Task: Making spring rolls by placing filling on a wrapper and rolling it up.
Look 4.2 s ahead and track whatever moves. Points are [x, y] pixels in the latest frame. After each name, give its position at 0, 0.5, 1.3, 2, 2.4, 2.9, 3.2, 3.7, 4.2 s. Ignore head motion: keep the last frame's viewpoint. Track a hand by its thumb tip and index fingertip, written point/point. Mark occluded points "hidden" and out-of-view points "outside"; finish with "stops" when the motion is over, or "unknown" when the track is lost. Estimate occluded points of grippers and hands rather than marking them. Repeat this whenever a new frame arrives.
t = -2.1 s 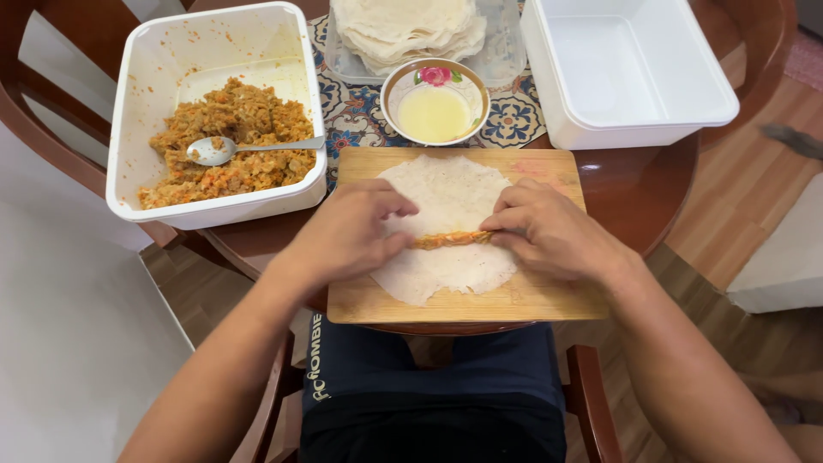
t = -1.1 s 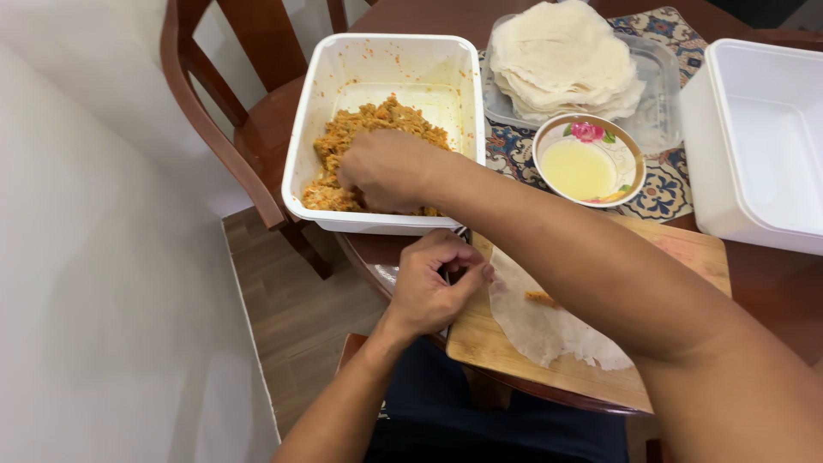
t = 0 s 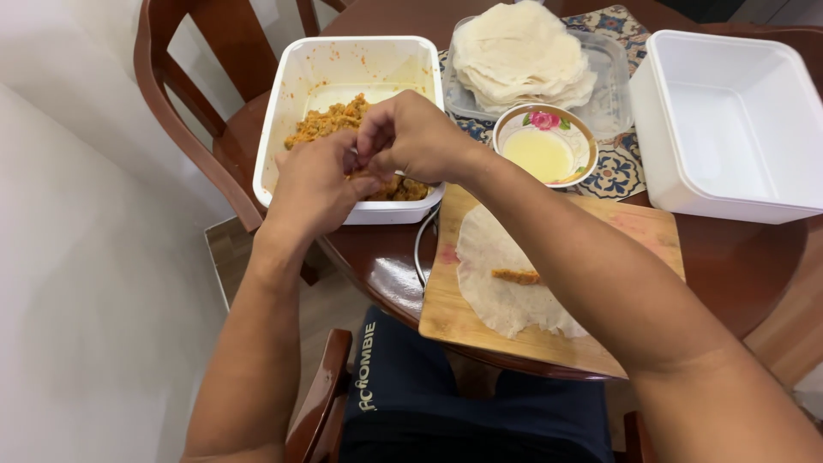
strip of orange filling: [519, 277] [519, 277] [545, 274] [578, 274] [588, 271] [589, 275] [597, 274] [588, 274] [557, 274]
left hand: [382, 179]/[364, 152] [428, 220]/[420, 204] [510, 277]/[508, 256] [571, 278]/[563, 272] [586, 282]/[578, 279] [593, 280]/[583, 273] [598, 276]/[588, 277] [584, 280]/[578, 276] [510, 279]/[515, 247]
right hand: [375, 167]/[366, 155] [497, 247]/[483, 239] [598, 285]/[592, 247] [601, 281]/[597, 252] [609, 278]/[602, 263] [613, 286]/[605, 266] [623, 281]/[617, 272] [608, 283]/[605, 272] [601, 289]/[597, 261]

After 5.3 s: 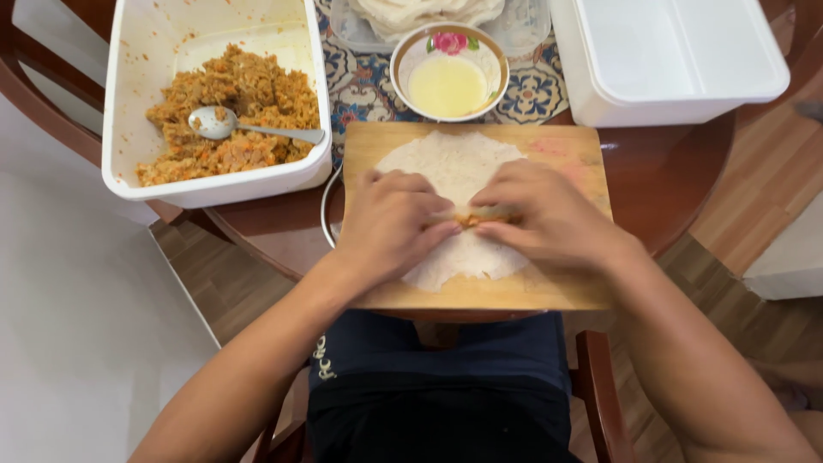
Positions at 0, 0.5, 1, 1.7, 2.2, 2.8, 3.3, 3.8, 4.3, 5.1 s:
thin round spring roll wrapper: [457, 206] [457, 206] [457, 206] [457, 206] [457, 206] [459, 210] [456, 188] [454, 180] [458, 186] [456, 187]
strip of orange filling: [467, 221] [456, 225] [463, 225] [463, 223] [449, 228] [464, 224] hidden hidden hidden hidden
left hand: [449, 231]/[442, 215] [421, 237]/[416, 222] [418, 244]/[412, 225] [426, 238]/[423, 227] [406, 239]/[402, 232] [411, 270]/[407, 266] [405, 212]/[395, 187] [460, 232]/[460, 226] [405, 237]/[406, 225] [381, 213]/[369, 209]
right hand: [482, 230]/[478, 209] [495, 230]/[494, 219] [516, 232]/[510, 207] [503, 216]/[496, 205] [478, 252]/[496, 235] [523, 276]/[515, 247] [519, 205]/[522, 186] [504, 216]/[494, 203] [524, 235]/[509, 214] [529, 207]/[554, 191]

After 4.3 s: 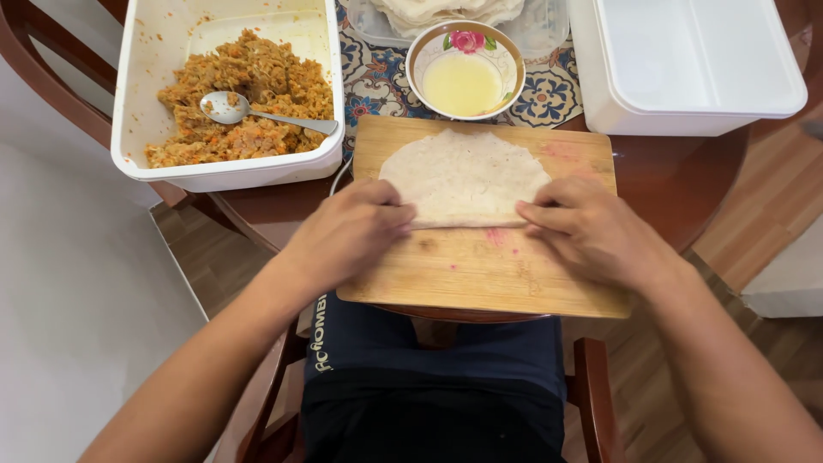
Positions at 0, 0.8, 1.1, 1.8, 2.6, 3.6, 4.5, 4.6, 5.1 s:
thin round spring roll wrapper: [464, 183] [461, 183] [461, 183] [464, 183] [461, 178] [464, 176] [466, 189] [463, 188] [464, 201]
left hand: [410, 230]/[412, 218] [386, 205]/[375, 201] [389, 203]/[369, 185] [392, 207]/[385, 180] [392, 207]/[386, 188] [392, 200]/[401, 203] [393, 208]/[406, 203] [392, 216]/[407, 206] [382, 227]/[400, 211]
right hand: [529, 233]/[514, 212] [535, 206]/[561, 191] [539, 202]/[562, 184] [546, 191]/[573, 166] [547, 199]/[548, 184] [536, 203]/[529, 193] [537, 209]/[528, 201] [541, 211]/[528, 200] [551, 222]/[524, 211]

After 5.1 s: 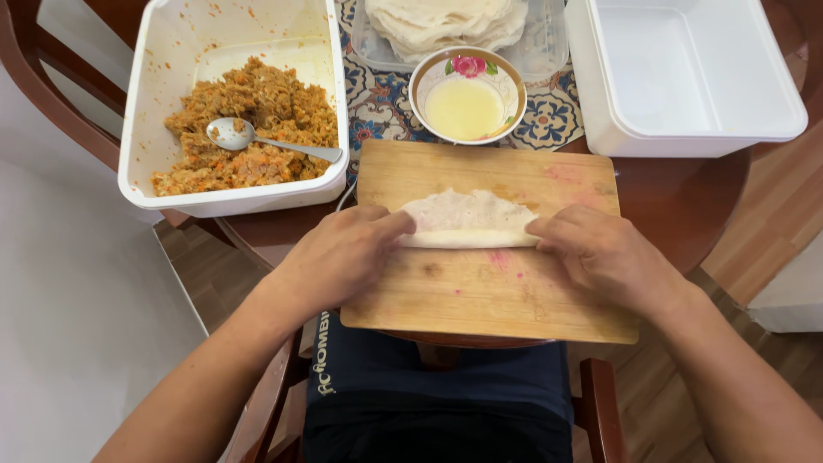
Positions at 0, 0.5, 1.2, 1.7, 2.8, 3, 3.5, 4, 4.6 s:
thin round spring roll wrapper: [468, 224] [464, 223] [462, 211] [464, 207] [460, 207] [459, 208] [465, 209] stops
left hand: [385, 250]/[404, 234] [382, 254]/[407, 226] [385, 231]/[411, 208] [402, 222]/[408, 206] [399, 225]/[416, 207] stops
right hand: [555, 246]/[529, 235] [528, 257]/[512, 225] [530, 222]/[516, 209] [524, 198]/[516, 186] [489, 102]/[451, 109] [513, 100]/[469, 117] [486, 170]/[468, 187] [507, 186]/[466, 201] [537, 170]/[501, 183]

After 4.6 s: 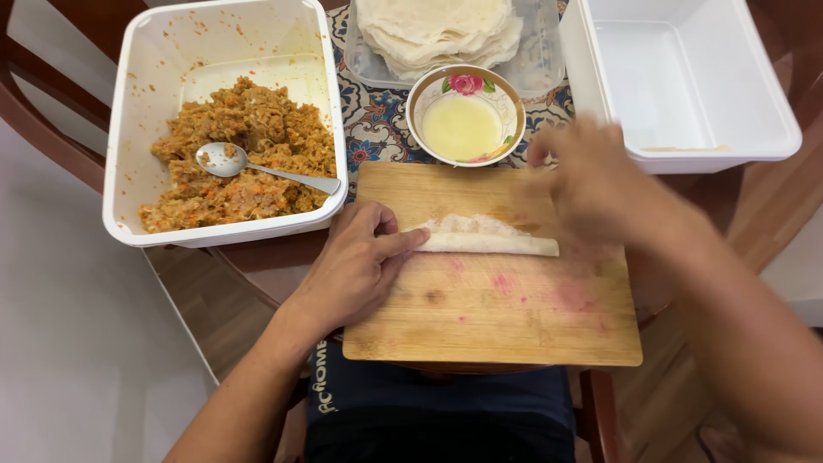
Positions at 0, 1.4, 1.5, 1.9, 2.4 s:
thin round spring roll wrapper: [476, 238] [467, 240] [468, 239] [451, 240] [463, 238]
left hand: [409, 253]/[428, 234] [407, 252]/[395, 193] [406, 253]/[394, 195] [406, 253]/[392, 193] [409, 252]/[399, 198]
right hand: [546, 189]/[508, 202] [447, 182]/[460, 164] [489, 138]/[451, 138] [448, 211]/[405, 229] [502, 224]/[472, 231]

